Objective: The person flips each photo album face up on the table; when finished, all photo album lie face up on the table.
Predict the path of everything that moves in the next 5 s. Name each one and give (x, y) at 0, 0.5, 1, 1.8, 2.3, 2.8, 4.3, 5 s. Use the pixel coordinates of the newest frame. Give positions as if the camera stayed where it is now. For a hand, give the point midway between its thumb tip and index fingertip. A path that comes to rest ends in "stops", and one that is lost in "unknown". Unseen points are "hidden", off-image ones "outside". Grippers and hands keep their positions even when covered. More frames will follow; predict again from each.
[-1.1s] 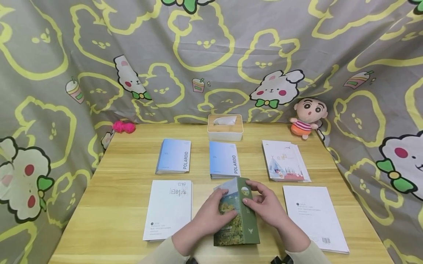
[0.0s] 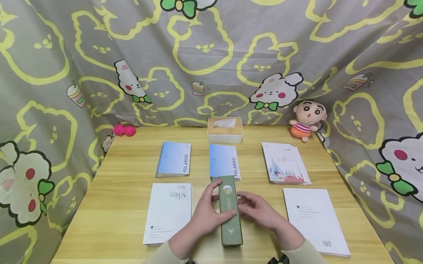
white photo album with Chinese lettering and barcode: (315, 221) (315, 221) (315, 221) (315, 221) (315, 221) (315, 221) (315, 212) (310, 209)
left hand: (230, 196) (224, 199) (222, 200) (217, 206) (260, 193) (294, 212) (303, 217) (313, 199)
right hand: (237, 201) (235, 206) (237, 206) (238, 212) (263, 193) (317, 191) (333, 188) (318, 190)

